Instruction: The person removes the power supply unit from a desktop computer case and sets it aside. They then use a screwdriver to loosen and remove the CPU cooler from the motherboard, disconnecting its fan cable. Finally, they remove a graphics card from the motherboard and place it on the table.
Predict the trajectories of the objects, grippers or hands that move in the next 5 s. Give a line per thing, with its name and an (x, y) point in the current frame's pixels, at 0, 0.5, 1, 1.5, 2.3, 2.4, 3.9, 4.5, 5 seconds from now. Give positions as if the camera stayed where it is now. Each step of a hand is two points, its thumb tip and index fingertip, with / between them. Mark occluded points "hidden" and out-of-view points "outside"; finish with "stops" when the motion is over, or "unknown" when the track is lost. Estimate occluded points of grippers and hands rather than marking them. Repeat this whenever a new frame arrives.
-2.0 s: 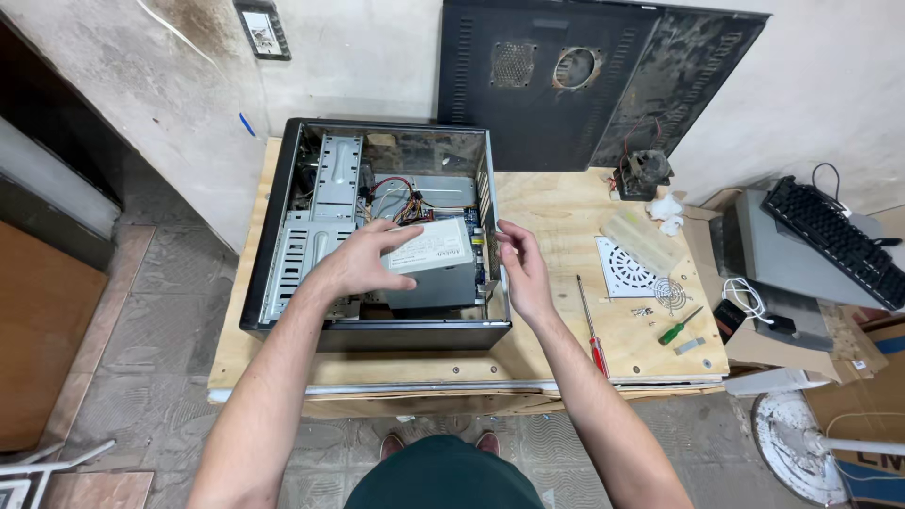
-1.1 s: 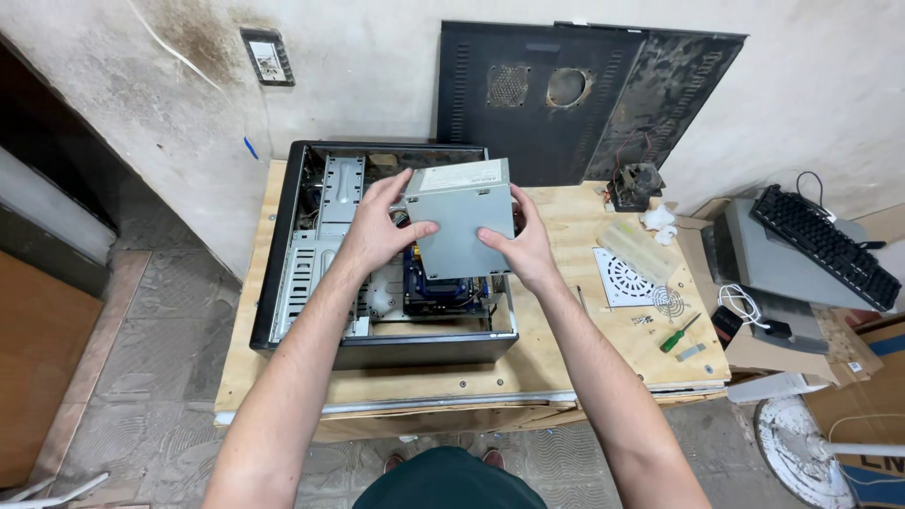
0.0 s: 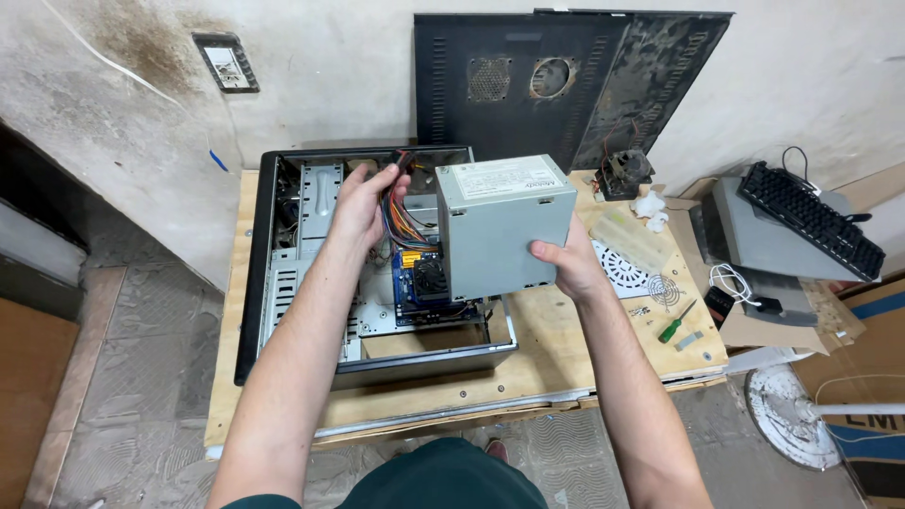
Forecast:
grey power supply unit with cables: (505, 226) (501, 245) (496, 235) (557, 202) (544, 213) (543, 215) (549, 213) (560, 201) (559, 205)
left hand: (397, 167)/(365, 168) (384, 167)/(383, 149) (410, 141)/(418, 126) (540, 119)/(547, 115) (554, 171)/(551, 168) (555, 174)/(549, 171) (560, 205)/(558, 181) (548, 207)/(544, 200) (379, 306)/(373, 293)
right hand: (519, 246)/(535, 196) (518, 266)/(528, 210) (516, 267)/(542, 195) (587, 232)/(615, 169) (571, 229)/(587, 182) (569, 232)/(585, 185) (581, 207)/(586, 180) (575, 205)/(581, 183) (457, 297)/(455, 285)

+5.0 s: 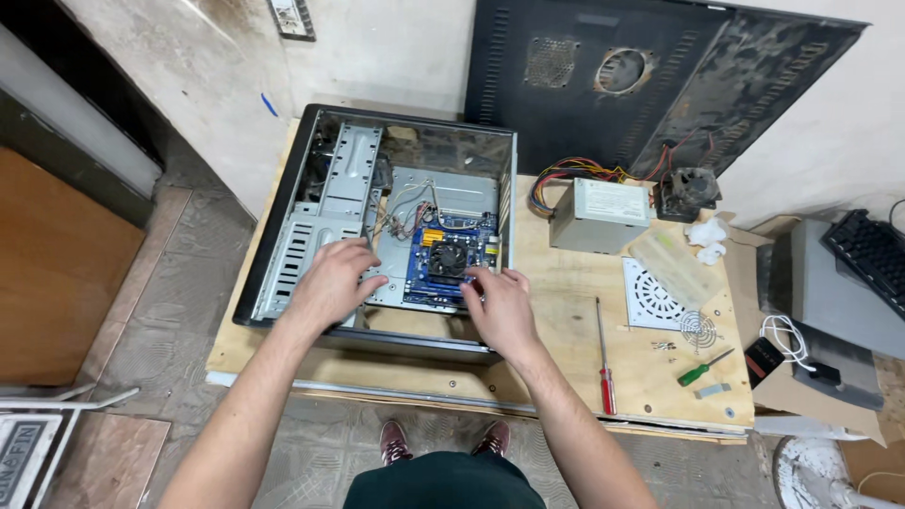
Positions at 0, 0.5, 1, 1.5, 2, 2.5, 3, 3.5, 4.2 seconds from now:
left hand: (382, 280)/(380, 266) (388, 288)/(387, 273) (388, 283)/(385, 270) (381, 273)/(381, 268) (384, 283)/(383, 275) (389, 291)/(387, 284) (394, 286)/(393, 273) (485, 357)/(505, 300) (482, 359)/(502, 327)
right hand: (463, 289)/(464, 276) (488, 274)/(480, 266) (491, 274)/(485, 274) (480, 278)/(476, 282) (481, 277)/(477, 281) (486, 274)/(480, 275) (487, 275)/(483, 274) (536, 312)/(531, 307) (608, 374)/(620, 376)

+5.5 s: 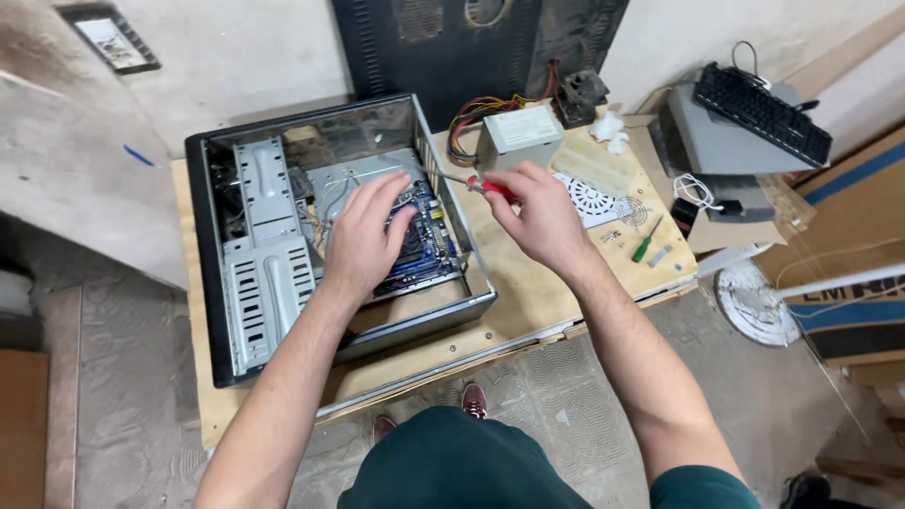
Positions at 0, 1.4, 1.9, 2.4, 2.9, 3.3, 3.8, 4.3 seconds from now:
red-handled screwdriver: (475, 184) (377, 193) (381, 195) (377, 200) (378, 195) (365, 218) stops
left hand: (415, 207)/(411, 178) (387, 220)/(389, 218) (389, 222)/(388, 221) (390, 225)/(380, 228) (396, 236)/(387, 237) (387, 233)/(376, 246) (399, 242)/(386, 238) (400, 248)/(384, 242)
right hand: (493, 194)/(484, 178) (379, 202)/(384, 188) (382, 205)/(384, 190) (370, 208)/(368, 189) (374, 195)/(370, 174) (361, 174)/(356, 197) (353, 193)/(366, 188) (380, 227)/(380, 211)

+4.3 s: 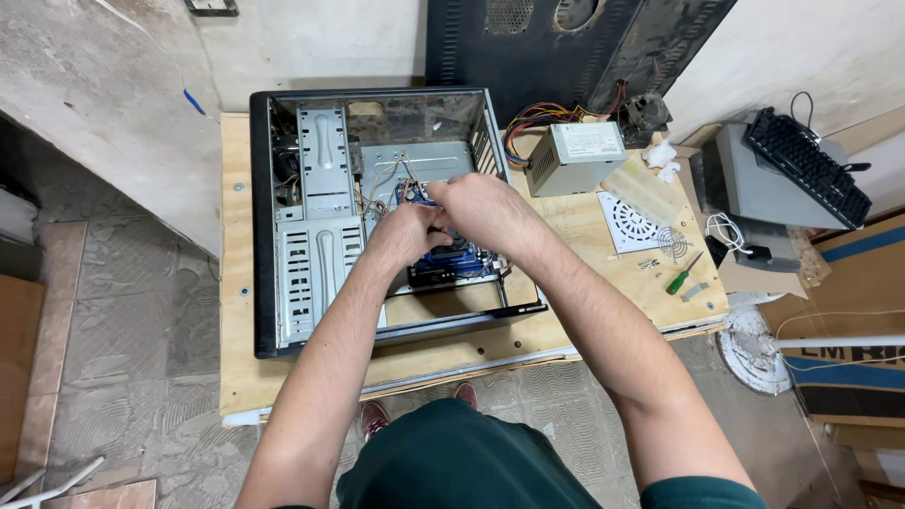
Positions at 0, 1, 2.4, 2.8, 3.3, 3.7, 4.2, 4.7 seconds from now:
right hand: (443, 222)/(445, 206) (454, 203)/(454, 200) (441, 208)/(458, 193) (444, 218)/(440, 212) (454, 210)/(454, 208) (428, 210)/(457, 198) (446, 208)/(444, 176) (446, 211)/(439, 183)

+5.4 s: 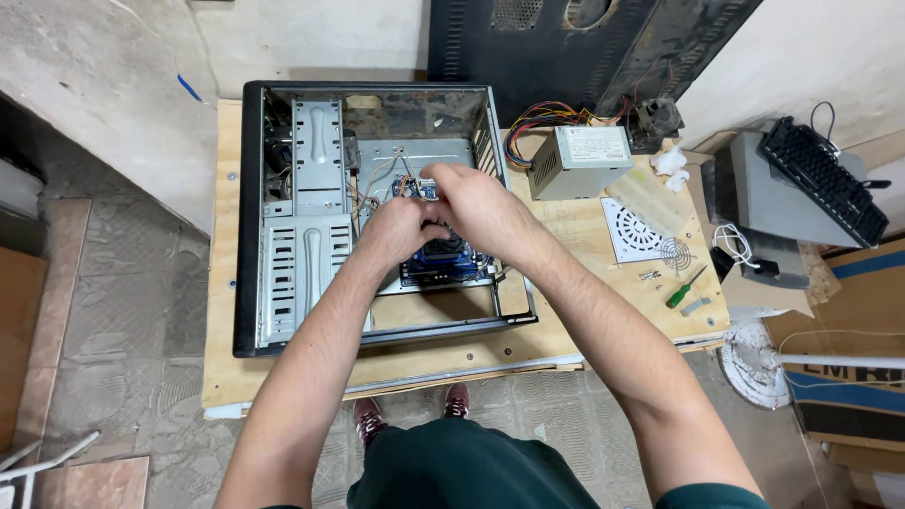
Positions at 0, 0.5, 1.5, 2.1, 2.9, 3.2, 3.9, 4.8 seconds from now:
red-handled screwdriver: (441, 201) (464, 188) (483, 197) (473, 201) (475, 205) stops
left hand: (448, 239)/(435, 228) (474, 226)/(467, 225) (479, 232)/(472, 228) (468, 229)/(473, 226) (473, 236)/(467, 228) stops
right hand: (434, 206)/(429, 176) (451, 188)/(456, 155) (470, 194)/(478, 167) (482, 172)/(471, 174) (473, 199)/(479, 193) (457, 202)/(468, 171) (473, 198)/(486, 189) (479, 204)/(476, 190)

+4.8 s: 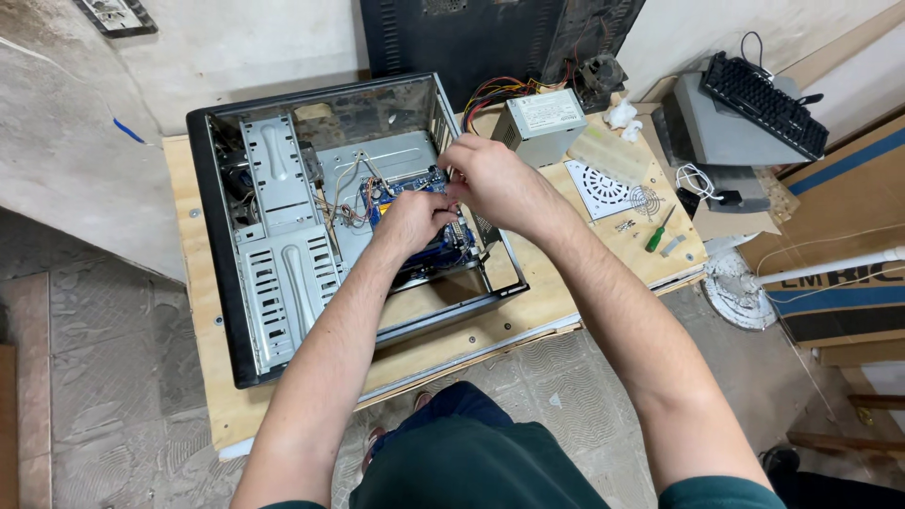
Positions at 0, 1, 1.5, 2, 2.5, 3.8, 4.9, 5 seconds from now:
right hand: (453, 187)/(448, 174) (458, 182)/(448, 184) (462, 191)/(460, 188) (442, 177)/(477, 175) (462, 200)/(456, 191) (464, 206)/(456, 204) (458, 206)/(451, 198) (457, 202)/(452, 190)

